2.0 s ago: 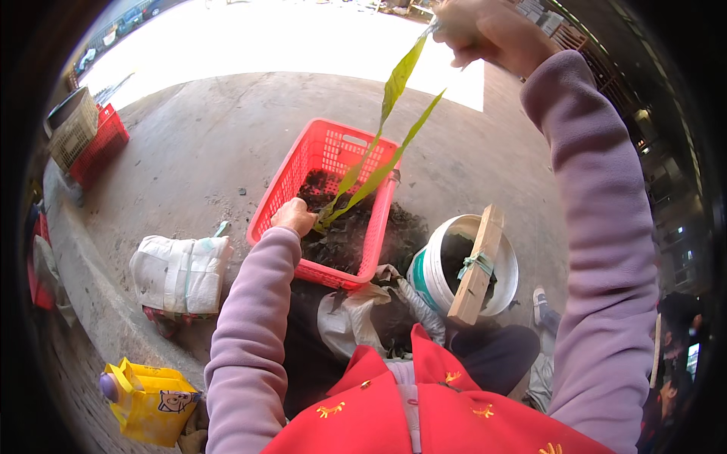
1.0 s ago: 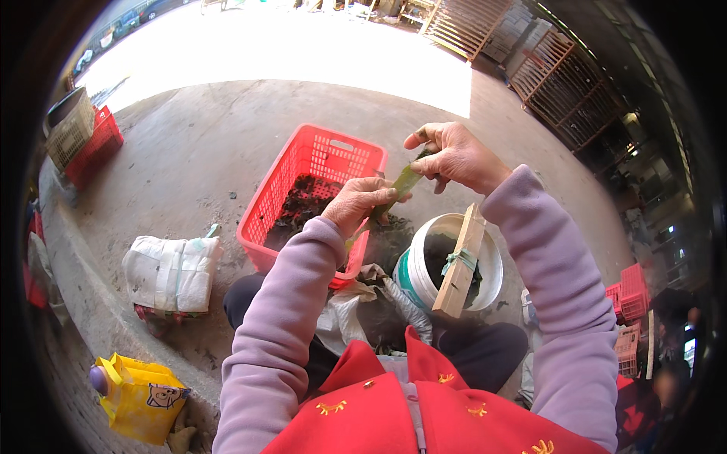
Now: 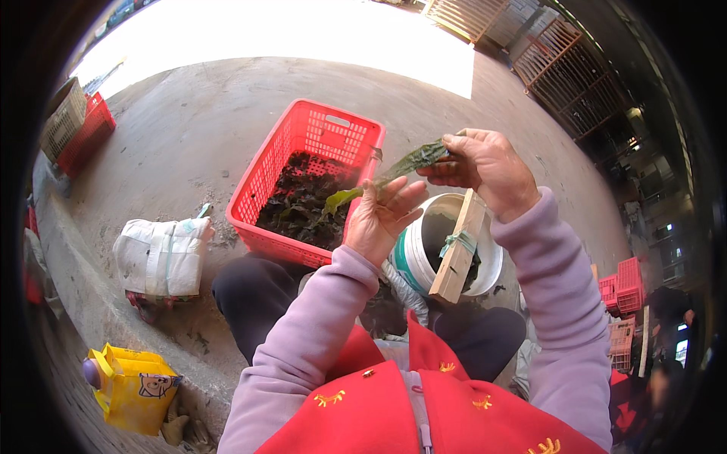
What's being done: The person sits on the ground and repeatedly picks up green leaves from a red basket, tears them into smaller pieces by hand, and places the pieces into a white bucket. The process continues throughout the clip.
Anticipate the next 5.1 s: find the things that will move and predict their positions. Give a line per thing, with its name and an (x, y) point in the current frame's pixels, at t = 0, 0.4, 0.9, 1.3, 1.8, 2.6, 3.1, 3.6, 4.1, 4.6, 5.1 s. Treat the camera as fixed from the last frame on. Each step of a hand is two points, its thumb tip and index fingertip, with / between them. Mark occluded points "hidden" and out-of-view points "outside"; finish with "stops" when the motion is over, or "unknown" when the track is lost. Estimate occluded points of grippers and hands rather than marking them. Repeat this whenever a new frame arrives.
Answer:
long narrow green seaweed strip: (403, 168) (446, 256) (453, 275) (453, 280) (447, 282) (448, 266) (467, 270) (464, 272) (446, 271) (485, 258) (453, 248)
left hand: (363, 179)/(406, 180) (421, 224)/(426, 231) (446, 282)/(436, 271) (444, 276)/(457, 265) (447, 271)/(444, 262) (422, 256)/(418, 258) (459, 258)/(454, 260) (450, 233)/(448, 232) (430, 224)/(424, 221) (481, 265)/(486, 297) (445, 232)/(451, 234)
right hand: (448, 136)/(439, 146) (475, 257)/(465, 254) (461, 261)/(457, 264) (458, 270)/(451, 275) (458, 275)/(459, 289) (467, 274)/(462, 269) (479, 274)/(475, 273) (479, 251)/(476, 253) (468, 235)/(468, 242) (526, 243)/(519, 241) (476, 261)/(471, 252)

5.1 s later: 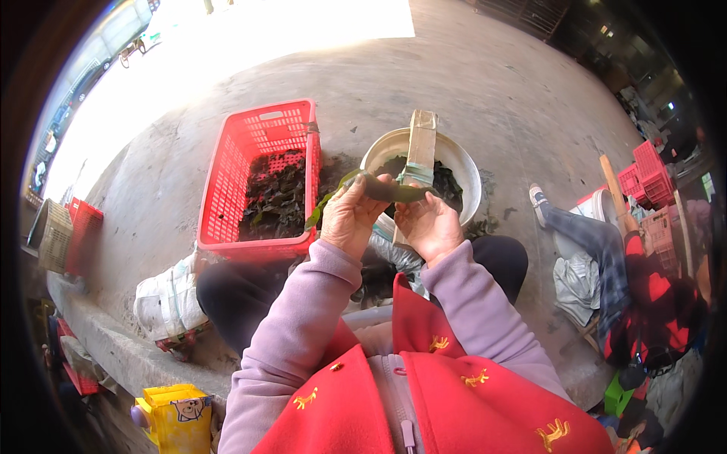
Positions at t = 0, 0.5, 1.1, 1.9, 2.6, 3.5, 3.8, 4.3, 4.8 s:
long narrow green seaweed strip: (384, 190) (397, 202) (387, 222) (381, 237) (384, 220) (412, 213) (411, 207) (427, 199) (393, 192)
left hand: (357, 176)/(368, 175) (395, 230)/(399, 223) (377, 234)/(381, 219) (382, 230)/(377, 221) (348, 209)/(348, 215) (381, 181)/(378, 178) (378, 164)/(374, 162) (376, 144)/(381, 157) (409, 234)/(442, 244)
right hand: (427, 192)/(415, 185) (398, 205)/(389, 195) (385, 222)/(378, 222) (391, 230)/(390, 242) (405, 225)/(399, 223) (429, 185)/(426, 187) (428, 167)/(427, 171) (460, 157)/(453, 166) (451, 139)/(428, 140)

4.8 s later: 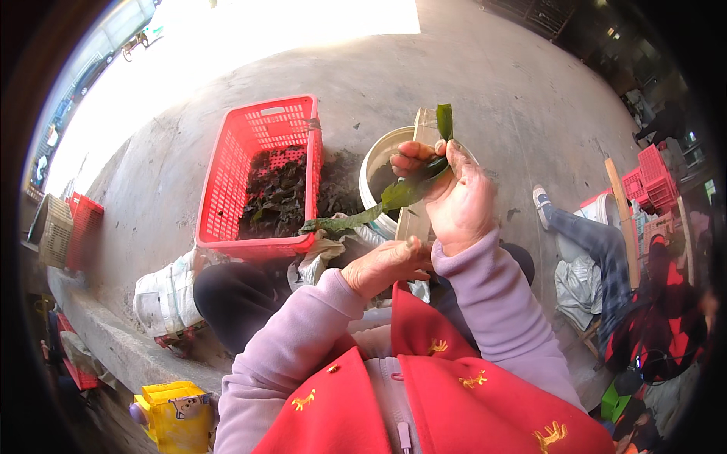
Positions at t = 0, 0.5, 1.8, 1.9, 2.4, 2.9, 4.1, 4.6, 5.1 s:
long narrow green seaweed strip: (395, 196) (351, 193) (371, 223) (370, 224) (381, 229) (386, 236) (380, 245) (378, 243) (411, 225)
left hand: (410, 240)/(445, 250) (322, 187)/(338, 177) (343, 203)/(360, 207) (343, 203)/(356, 206) (384, 241)/(382, 241) (380, 245)/(385, 223) (375, 239)/(362, 241) (352, 211)/(356, 205) (386, 198)/(385, 199)
right hand: (457, 142)/(433, 142) (397, 192)/(381, 194) (395, 217)/(384, 219) (398, 218)/(387, 219) (385, 221)/(377, 217) (389, 231)/(383, 237) (390, 231)/(384, 241) (399, 231)/(395, 236) (432, 200)/(429, 205)

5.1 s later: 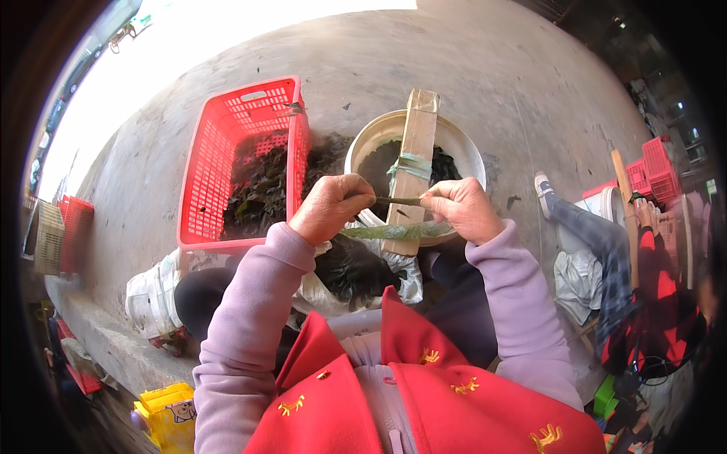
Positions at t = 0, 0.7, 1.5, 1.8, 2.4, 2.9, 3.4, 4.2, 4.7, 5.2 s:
long narrow green seaweed strip: (400, 230) (420, 197) (264, 212) (246, 207) (250, 204) (269, 207) (281, 185) (270, 151) (292, 183) (312, 176)
left hand: (371, 200)/(370, 200) (379, 162)/(373, 150) (255, 176)/(267, 175) (232, 178)/(240, 169) (234, 173)/(232, 168) (262, 198)/(271, 207) (259, 199)/(257, 190) (267, 196)/(272, 201) (275, 186)/(273, 198) (297, 170)/(303, 170)
right hand: (424, 201)/(421, 208) (440, 143)/(434, 153) (286, 160)/(288, 168) (252, 194)/(251, 166) (245, 200)/(246, 201) (221, 182)/(233, 198) (229, 163)/(234, 179) (239, 119)/(245, 142) (295, 158)/(304, 162) (335, 184)/(332, 145)

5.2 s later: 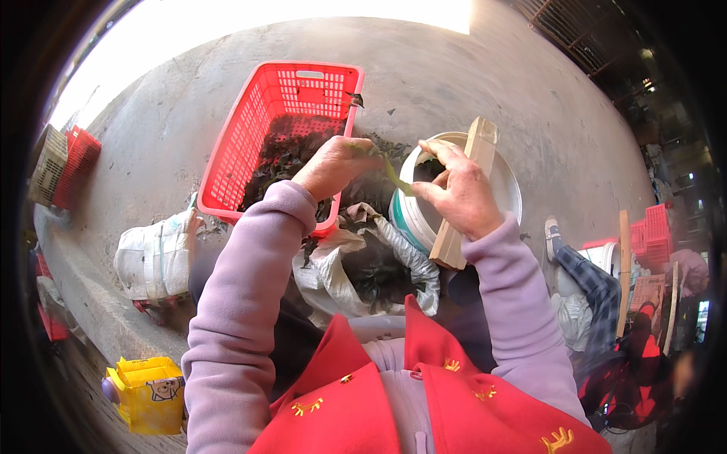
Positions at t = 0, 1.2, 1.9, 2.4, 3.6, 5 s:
long narrow green seaweed strip: (392, 173) (443, 183) (407, 238) (385, 230) (408, 257) (408, 238)
left hand: (375, 162)/(379, 164) (407, 191)/(405, 209) (381, 232)/(377, 235) (392, 230)/(400, 238) (402, 260)/(405, 248) (383, 221)/(385, 221)
right hand: (420, 188)/(423, 150) (483, 162)/(476, 175) (431, 245)/(421, 255) (401, 259)/(397, 271) (417, 245)/(414, 252) (428, 249)/(426, 255)

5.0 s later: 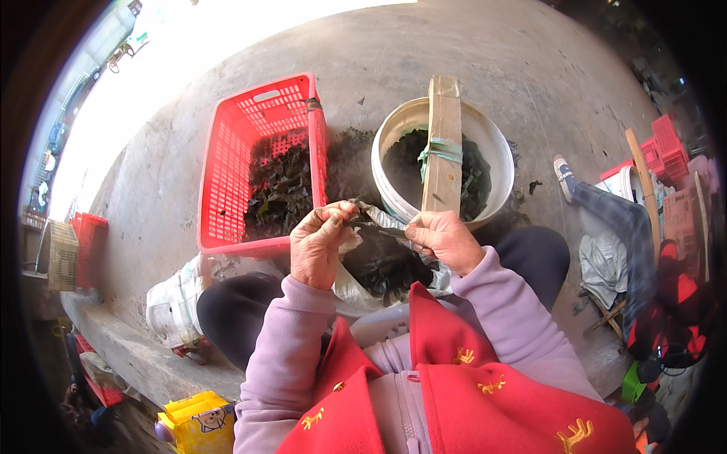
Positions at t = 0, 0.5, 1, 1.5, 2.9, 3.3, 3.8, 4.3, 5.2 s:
long narrow green seaweed strip: (377, 225) (430, 163) (449, 143) (384, 151) hidden hidden hidden hidden hidden
wide green seaweed sheet: hidden hidden hidden hidden (218, 165) (176, 131) (226, 186) (226, 185) (204, 129)
left hand: (344, 216)/(346, 215) (406, 165)/(403, 158) (404, 161)/(404, 157) (298, 154)/(306, 152) (191, 198)/(195, 189) (222, 161)/(225, 151) (209, 165)/(216, 159) (191, 166)/(200, 163) (228, 178)/(225, 197)
right hand: (405, 230)/(405, 237) (452, 166)/(456, 172) (458, 139)/(456, 148) (400, 151)/(394, 147) (209, 144)/(207, 139) (130, 108)/(131, 105) (227, 186)/(231, 182) (234, 173)/(234, 148) (147, 31)/(148, 37)

